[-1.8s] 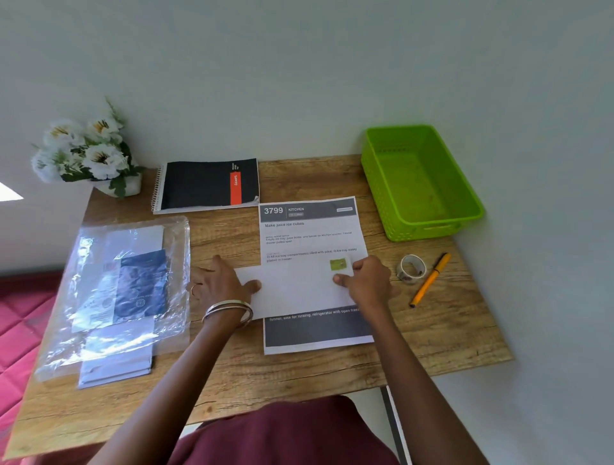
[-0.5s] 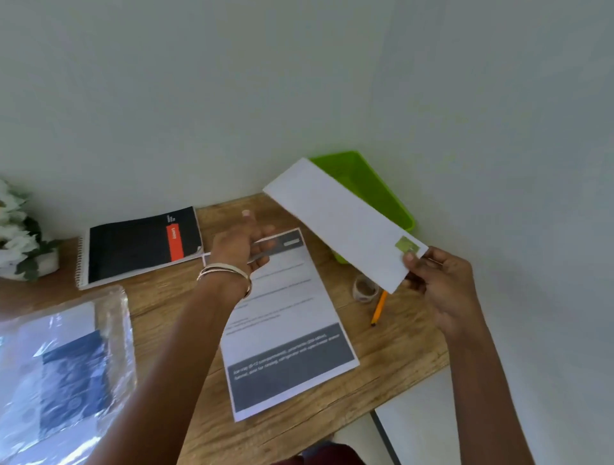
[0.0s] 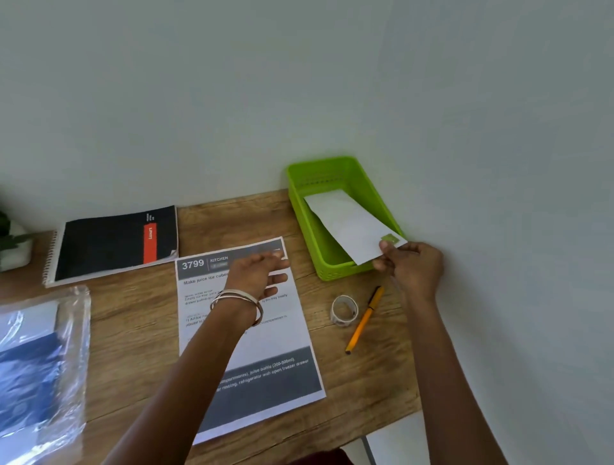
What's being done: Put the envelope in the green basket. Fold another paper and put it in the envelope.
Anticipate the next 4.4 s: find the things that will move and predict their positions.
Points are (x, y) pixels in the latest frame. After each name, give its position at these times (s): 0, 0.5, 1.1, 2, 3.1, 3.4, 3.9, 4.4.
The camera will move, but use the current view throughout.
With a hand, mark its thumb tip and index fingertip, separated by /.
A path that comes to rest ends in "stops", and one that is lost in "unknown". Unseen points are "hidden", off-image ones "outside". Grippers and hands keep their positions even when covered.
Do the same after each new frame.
printed sheet numbered 3799: (251, 336) (251, 336) (238, 333) (235, 334) (232, 351) (237, 348) (220, 343) (209, 324)
left hand: (281, 254)/(285, 254) (258, 272)/(262, 271) (200, 337)/(176, 322) (187, 296)/(181, 294) (197, 320)/(184, 294) (196, 323)/(184, 299) (179, 318)/(180, 309) (145, 303)/(176, 314)
right hand: (380, 243)/(389, 251) (373, 246)/(386, 263) (265, 328)/(279, 296) (259, 333)/(277, 300) (227, 317)/(223, 294) (264, 308)/(277, 274) (223, 406)/(215, 328) (252, 324)/(252, 321)

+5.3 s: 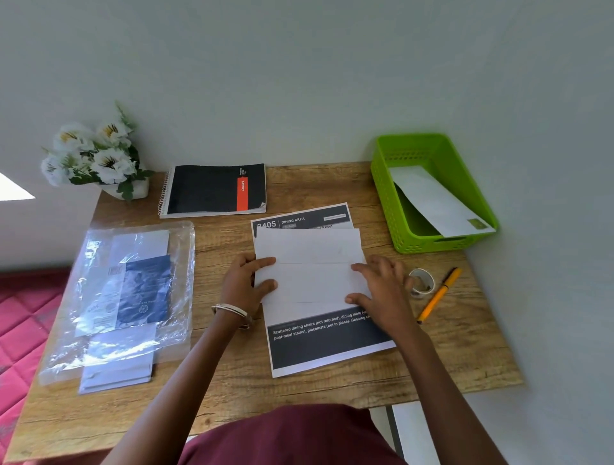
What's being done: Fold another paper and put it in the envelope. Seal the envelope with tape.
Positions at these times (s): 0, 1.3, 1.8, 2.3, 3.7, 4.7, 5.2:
printed sheet numbered 3799: (309, 267) (302, 259) (312, 259) (308, 265) (298, 281) (294, 291) (294, 291)
small roll of tape: (421, 283) (421, 283) (421, 283) (421, 283) (421, 283) (381, 286) (367, 292)
left hand: (275, 279)/(272, 258) (262, 272)/(263, 263) (260, 276)/(264, 257) (257, 254)/(257, 258) (268, 288)/(261, 268) (377, 288)/(379, 272) (355, 284)/(357, 286)
right hand: (346, 291)/(353, 260) (306, 271)/(314, 248) (339, 284)/(352, 248) (360, 252)/(365, 256) (335, 290)/(342, 260) (389, 290)/(386, 288) (370, 303)/(369, 288)

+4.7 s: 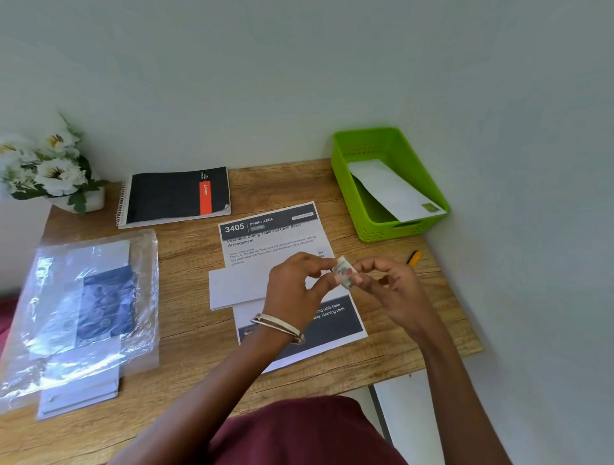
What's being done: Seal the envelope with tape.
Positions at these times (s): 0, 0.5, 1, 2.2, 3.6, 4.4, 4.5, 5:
printed sheet numbered 3799: (259, 285) (259, 285) (259, 285) (259, 285) (266, 271) (265, 274) (265, 273) (266, 278)
small roll of tape: (343, 272) (331, 279) (331, 283) (379, 261) (378, 254) stops
small piece of patterned tape: hidden hidden hidden (320, 265) (323, 246) (328, 228) (324, 232) (392, 249)
left hand: (338, 273)/(339, 259) (318, 273)/(320, 274) (316, 270)/(318, 279) (315, 272)/(318, 275) (302, 269)/(294, 248) (303, 272)/(295, 247) (303, 272)/(296, 245) (354, 271)/(367, 253)
right hand: (350, 275)/(347, 273) (334, 289)/(331, 274) (331, 289)/(329, 278) (374, 276)/(377, 263) (321, 243)/(334, 238) (317, 245)/(338, 219) (318, 245)/(334, 224) (393, 251)/(396, 248)

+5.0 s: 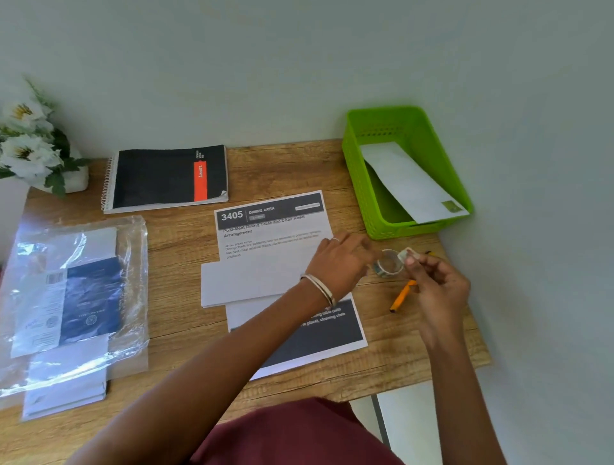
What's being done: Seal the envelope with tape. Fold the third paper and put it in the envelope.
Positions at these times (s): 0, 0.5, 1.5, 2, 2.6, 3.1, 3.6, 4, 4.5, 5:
small roll of tape: (388, 263) (393, 266) (408, 269) (410, 269) (399, 258) stops
left hand: (362, 274)/(378, 256) (385, 268)/(383, 260) (398, 275)/(397, 266) (400, 274)/(403, 266) (337, 258)/(343, 254) (213, 298)/(214, 288) (48, 412)/(54, 404) (49, 402)/(51, 392) (49, 403)/(51, 397) (24, 394)/(33, 395)
right hand: (408, 257)/(411, 253) (405, 267)/(403, 266) (412, 275)/(424, 260) (414, 263)/(418, 257) (403, 269)/(409, 236) (289, 295)/(287, 281) (129, 393)/(120, 388) (118, 387)/(103, 377) (111, 384)/(110, 378) (71, 422)/(81, 376)

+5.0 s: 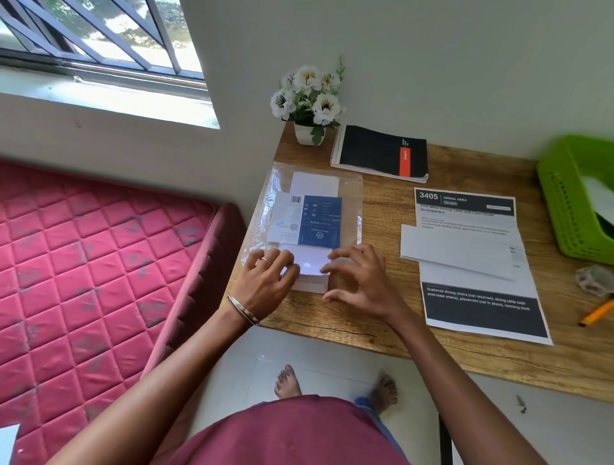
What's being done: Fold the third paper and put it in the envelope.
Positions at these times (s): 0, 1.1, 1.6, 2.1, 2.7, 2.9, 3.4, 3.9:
plain white envelope: (309, 261) (305, 188) (409, 205) (440, 214) (448, 239) (446, 234) (443, 233) (426, 229)
left hand: (285, 265)/(289, 269) (253, 97)/(256, 109) (360, 149)/(340, 169) (448, 185)/(440, 196) (461, 210)/(466, 206) (456, 204)/(465, 202) (478, 272)/(488, 195) (448, 264)/(466, 205)
right hand: (322, 294)/(322, 268) (329, 282)/(330, 254) (455, 228)/(460, 211) (486, 283)/(480, 255) (552, 227)/(557, 211) (549, 221)/(548, 209) (525, 229)/(522, 218) (532, 232)/(508, 224)

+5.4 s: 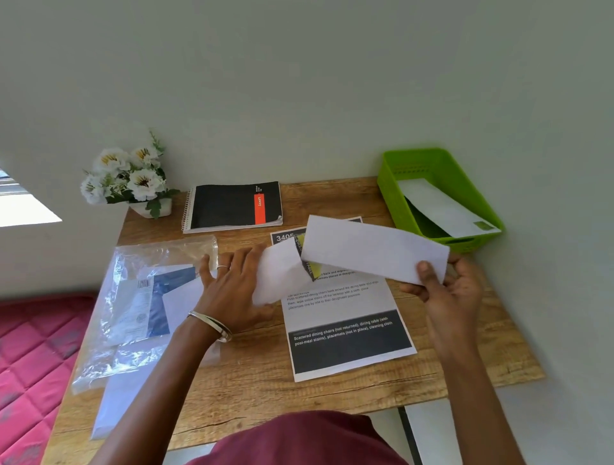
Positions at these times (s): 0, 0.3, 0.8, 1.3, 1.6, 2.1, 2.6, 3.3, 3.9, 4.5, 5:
printed sheet numbered 3799: (376, 249) (372, 260) (377, 259) (348, 270) (353, 271) hidden hidden hidden hidden hidden hidden
plain white envelope: (242, 288) (242, 288) (248, 287) (270, 298) (272, 301) (280, 298) (281, 302) (296, 293) (287, 243) (326, 268) (321, 289)
left hand: (280, 306)/(263, 244) (286, 306)/(266, 243) (289, 311)/(273, 247) (307, 318)/(298, 251) (314, 317)/(306, 252) (318, 321)/(311, 254) (326, 327)/(311, 249) (329, 311)/(313, 231) (251, 227)/(247, 210) (254, 268)/(257, 272) (266, 303)/(258, 286)
right hand: (422, 261)/(432, 251) (419, 265)/(429, 252) (421, 255)/(425, 246) (351, 272)/(357, 263) (330, 284)/(334, 271) (335, 282)/(344, 271) (354, 283)/(372, 265) (375, 268)/(364, 265) (354, 285)/(362, 270) (397, 274)/(403, 257) (381, 291)/(384, 267)

